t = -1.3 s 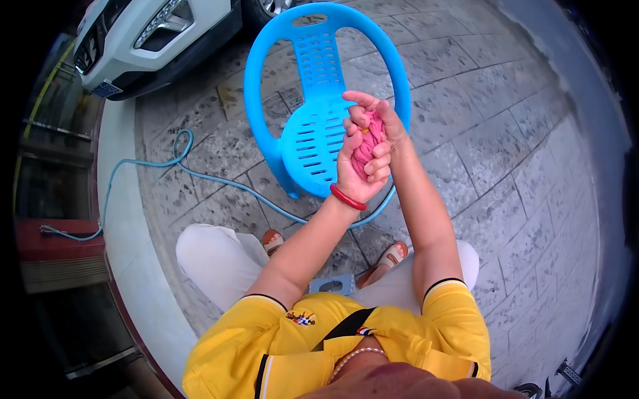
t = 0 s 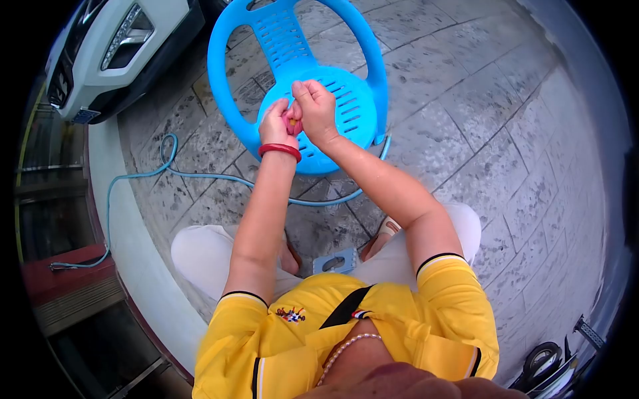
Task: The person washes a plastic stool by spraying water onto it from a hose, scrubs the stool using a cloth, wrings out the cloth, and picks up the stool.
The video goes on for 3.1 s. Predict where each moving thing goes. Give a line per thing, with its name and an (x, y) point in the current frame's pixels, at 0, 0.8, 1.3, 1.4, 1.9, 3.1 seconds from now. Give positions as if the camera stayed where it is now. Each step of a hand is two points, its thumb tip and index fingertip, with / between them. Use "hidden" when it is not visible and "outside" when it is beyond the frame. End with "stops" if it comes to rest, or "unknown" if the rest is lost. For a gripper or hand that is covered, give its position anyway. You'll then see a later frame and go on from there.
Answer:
pink cloth: (294, 124) (285, 164) (290, 177) (285, 170) (328, 146) (249, 211)
bright blue plastic chair: (321, 82) (321, 82) (321, 82) (321, 82) (321, 82) (182, 189)
left hand: (291, 98)/(296, 97) (320, 198)/(320, 192) (312, 213)/(312, 209) (304, 204)/(305, 200) (235, 35)/(236, 13) (80, 259)/(87, 266)
right hand: (302, 79)/(299, 93) (280, 157)/(287, 161) (279, 167)/(285, 175) (277, 160)/(279, 172) (340, 134)/(327, 141) (246, 188)/(251, 195)

